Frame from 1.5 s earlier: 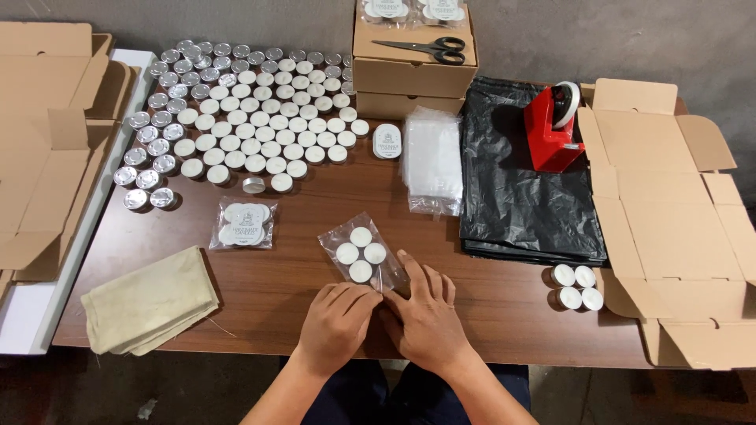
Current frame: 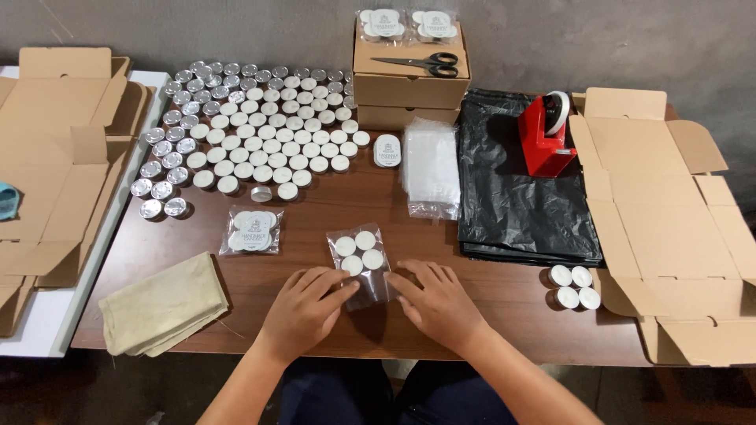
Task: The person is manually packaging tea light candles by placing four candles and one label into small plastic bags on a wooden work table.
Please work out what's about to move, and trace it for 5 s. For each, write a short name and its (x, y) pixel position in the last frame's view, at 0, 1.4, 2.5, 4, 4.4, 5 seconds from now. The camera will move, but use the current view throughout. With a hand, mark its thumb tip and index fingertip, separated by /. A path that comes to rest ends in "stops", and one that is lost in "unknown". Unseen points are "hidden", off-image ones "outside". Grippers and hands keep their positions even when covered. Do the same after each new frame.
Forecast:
white oval printed label: (387, 150) (384, 182) (365, 277) (360, 267) (359, 263) (356, 256)
left hand: (337, 297)/(354, 286) (367, 310)/(354, 288) (358, 292)/(355, 297) (356, 294)/(357, 298) (360, 297)/(360, 296) (358, 302)/(356, 312)
right hand: (405, 295)/(389, 278) (399, 188)/(385, 182) (373, 293)/(384, 306) (369, 284)/(367, 270) (367, 279)/(374, 270) (373, 272)/(383, 276)

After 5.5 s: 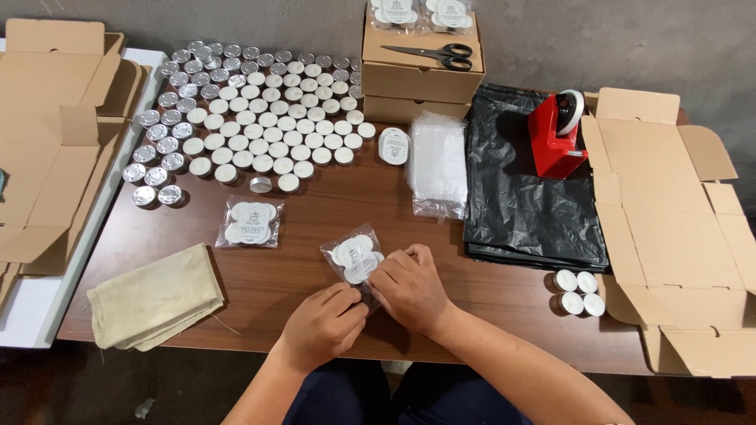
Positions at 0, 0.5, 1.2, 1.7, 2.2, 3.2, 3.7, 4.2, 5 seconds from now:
clear plastic bag with four tea lights: (356, 259) (355, 262) (356, 266) (353, 273) (364, 295) (380, 278) (381, 276) (379, 277) (380, 285)
left hand: (358, 305)/(356, 318) (359, 306)/(356, 309) (336, 293)/(347, 296) (344, 297)/(345, 294) (344, 294)/(341, 289) (366, 250)/(376, 255) (365, 250)/(369, 246) (356, 252)/(360, 249) (347, 266)/(357, 264)
right hand: (373, 272)/(381, 286) (385, 295)/(391, 282) (396, 280)/(391, 273) (378, 300)/(375, 285) (375, 309)/(378, 301) (400, 248)/(402, 250) (405, 249)/(404, 245) (400, 247)/(402, 211) (407, 267)/(400, 265)

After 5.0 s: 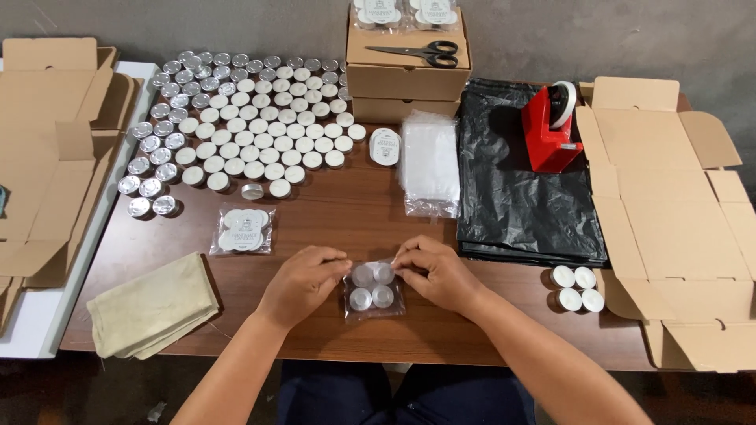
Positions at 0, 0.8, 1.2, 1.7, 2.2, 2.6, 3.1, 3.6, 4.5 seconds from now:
left hand: (341, 269)/(351, 268) (380, 321)/(376, 290) (381, 321)/(378, 298) (379, 321)/(378, 299) (380, 319)/(378, 298) (379, 320)/(379, 297) (379, 319)/(377, 300) (379, 320)/(377, 300) (380, 322)/(369, 290)
right hand: (401, 269)/(393, 268) (402, 285)/(395, 280) (403, 294)/(399, 288) (580, 119)/(569, 133) (575, 130)/(570, 127) (585, 138)/(585, 136) (594, 139)/(589, 141) (573, 152)/(569, 171) (397, 289)/(387, 292)

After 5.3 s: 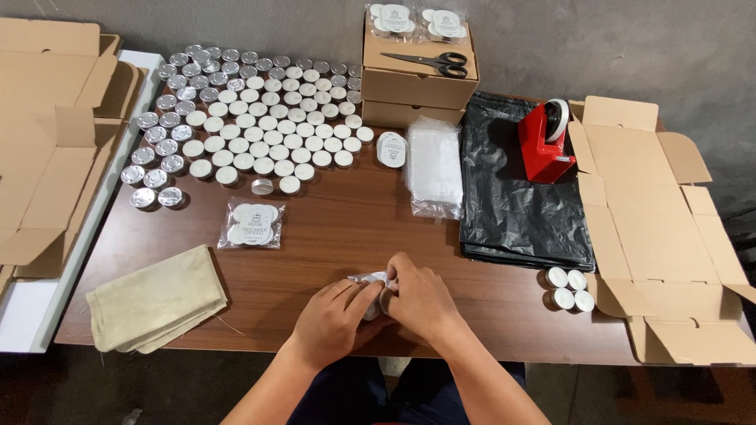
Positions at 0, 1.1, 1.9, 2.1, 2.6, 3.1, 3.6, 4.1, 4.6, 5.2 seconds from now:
clear plastic bag with four tea lights: (374, 295) (372, 300) (374, 309) (383, 294) (335, 223) (327, 232) (315, 226) (314, 224) (311, 222) (316, 230)
white oval printed label: hidden hidden hidden hidden hidden (330, 231) (317, 225) (318, 222) (313, 220) (315, 229)
left hand: (382, 309)/(377, 287) (394, 349)/(368, 284) (364, 323)/(354, 270) (365, 322)/(353, 270) (368, 300)/(357, 271) (365, 297)/(360, 282) (366, 296)/(359, 281) (369, 296)/(360, 281) (329, 261)/(307, 238) (319, 251)/(300, 236)
right hand: (388, 293)/(392, 283) (397, 306)/(372, 260) (379, 349)/(376, 276) (386, 322)/(376, 264) (353, 228)/(332, 217) (342, 255)/(341, 208) (320, 255)/(322, 200) (338, 227)/(332, 193) (338, 230)/(337, 216) (331, 253)/(335, 231)

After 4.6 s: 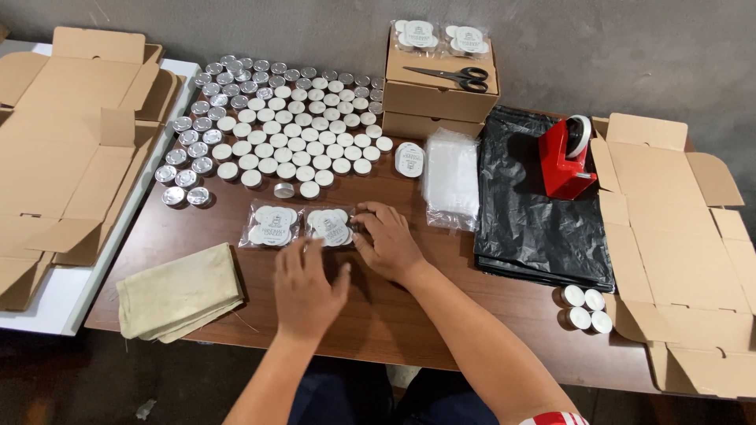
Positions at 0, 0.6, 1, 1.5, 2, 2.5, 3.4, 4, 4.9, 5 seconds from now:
clear plastic bag with four tea lights: (328, 227) (333, 235) (340, 239) (344, 235) (340, 244) (335, 246) (341, 242) stops
white oval printed label: (331, 226) (332, 234) (338, 238) (341, 233) (339, 240) stops
left hand: (343, 265)/(324, 242) (334, 256)/(317, 240) (333, 261)/(323, 238) (336, 259)/(309, 230) (317, 229)/(332, 223) (309, 230)/(325, 227) (329, 268)/(325, 221) (328, 258)/(327, 226) (326, 260)/(325, 226) (336, 257)/(328, 227)
right hand: (354, 236)/(354, 223) (346, 258)/(351, 237) (346, 264)/(344, 212) (349, 264)/(350, 217) (347, 273)/(340, 213) (348, 267)/(340, 233) (348, 261)/(347, 224) (353, 261)/(344, 219) (360, 228)/(355, 221) (360, 226)/(356, 220)

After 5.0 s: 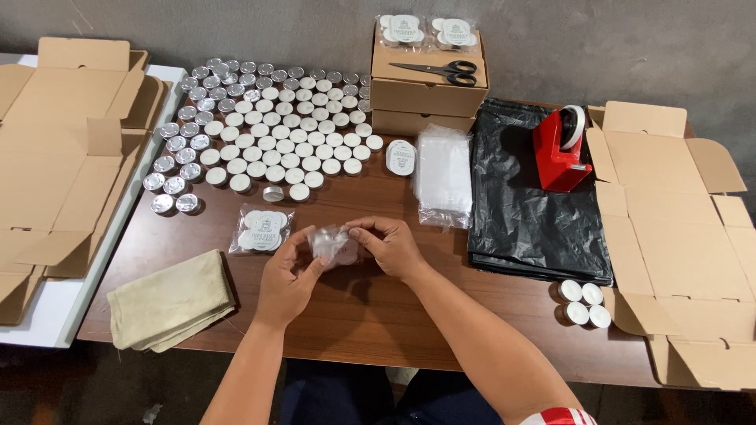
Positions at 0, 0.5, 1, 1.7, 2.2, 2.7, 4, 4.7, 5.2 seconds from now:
clear plastic bag with four tea lights: (333, 246) (336, 248) (335, 249) (346, 252) (318, 233) stops
white oval printed label: (326, 243) hidden hidden (341, 251) (316, 231) stops
left hand: (327, 260)/(318, 230) (318, 249)/(322, 244) (312, 248)/(302, 232) (313, 265)/(316, 253) (328, 274)/(338, 272) (336, 275)/(341, 273) (353, 279)/(349, 274) stops
right hand: (350, 228)/(346, 222) (346, 237)/(343, 230) (343, 239)/(345, 212) (348, 281)/(351, 234) (334, 254)/(335, 229) (328, 254)/(331, 230) (452, 232)/(453, 220) (434, 221)/(446, 205) (454, 209)/(450, 212)

